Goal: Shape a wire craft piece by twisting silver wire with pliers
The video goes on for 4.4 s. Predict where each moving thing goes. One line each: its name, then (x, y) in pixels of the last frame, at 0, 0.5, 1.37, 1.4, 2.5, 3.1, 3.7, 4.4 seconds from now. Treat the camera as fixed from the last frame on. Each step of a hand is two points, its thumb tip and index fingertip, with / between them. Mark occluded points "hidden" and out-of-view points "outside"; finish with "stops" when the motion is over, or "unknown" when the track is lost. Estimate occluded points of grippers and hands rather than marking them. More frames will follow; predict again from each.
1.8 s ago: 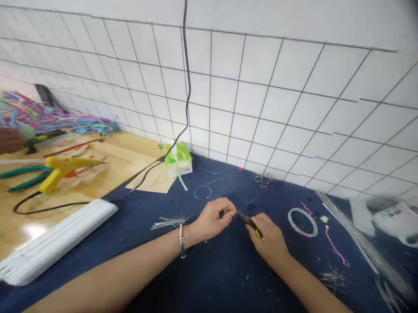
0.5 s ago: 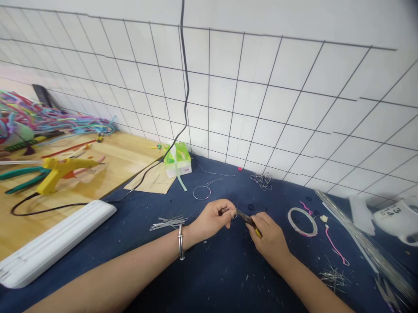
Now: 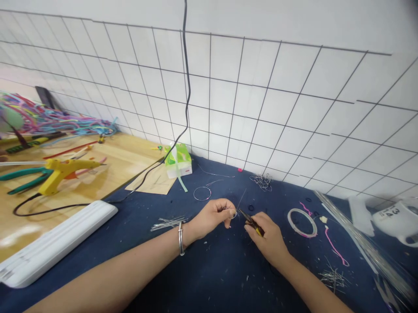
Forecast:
yellow and black pliers: (253, 224) (254, 231) (254, 231) (254, 231) (254, 231) (252, 229) (258, 218) (272, 195)
silver wire craft piece: (235, 213) (240, 228) (243, 234) (243, 234) (242, 227) (237, 214) (238, 210) (239, 184)
left hand: (235, 211)/(234, 216) (241, 226)/(240, 230) (245, 233)/(243, 239) (245, 233)/(243, 239) (244, 224)/(243, 229) (236, 212)/(237, 218) (233, 208)/(235, 214) (233, 185)/(236, 190)
right hand: (250, 226)/(249, 227) (252, 225)/(248, 216) (250, 232)/(245, 235) (250, 231)/(245, 235) (256, 223)/(251, 221) (252, 238)/(253, 220) (257, 222)/(257, 215) (264, 199)/(264, 186)

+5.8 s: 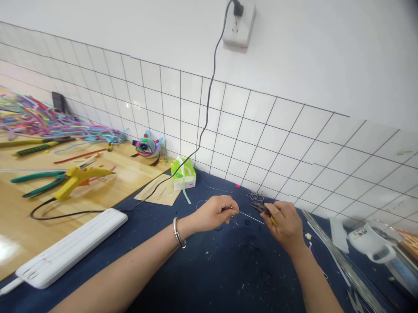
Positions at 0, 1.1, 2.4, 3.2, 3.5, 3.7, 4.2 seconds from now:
yellow and black pliers: (268, 214) (256, 218) (257, 216) (256, 216) (256, 217) (256, 218) (259, 215)
right hand: (266, 216)/(265, 205) (261, 221)/(258, 211) (257, 220)/(258, 210) (259, 220)/(258, 210) (259, 220)/(257, 210) (256, 220)/(255, 211) (257, 217)/(258, 208)

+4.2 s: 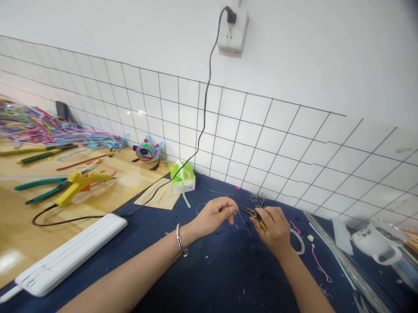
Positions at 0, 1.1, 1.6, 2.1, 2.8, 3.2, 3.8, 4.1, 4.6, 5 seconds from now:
yellow and black pliers: (257, 217) (257, 217) (255, 219) (255, 220) (255, 219) (254, 220) (252, 221) (249, 223) stops
right hand: (256, 219)/(257, 209) (256, 220)/(258, 209) (255, 222)/(256, 210) (255, 222)/(254, 211) (253, 221)/(252, 212) (255, 223)/(254, 213) (252, 223)/(252, 214) (245, 223)/(245, 218) (243, 225)/(243, 220) (242, 225)/(242, 221)

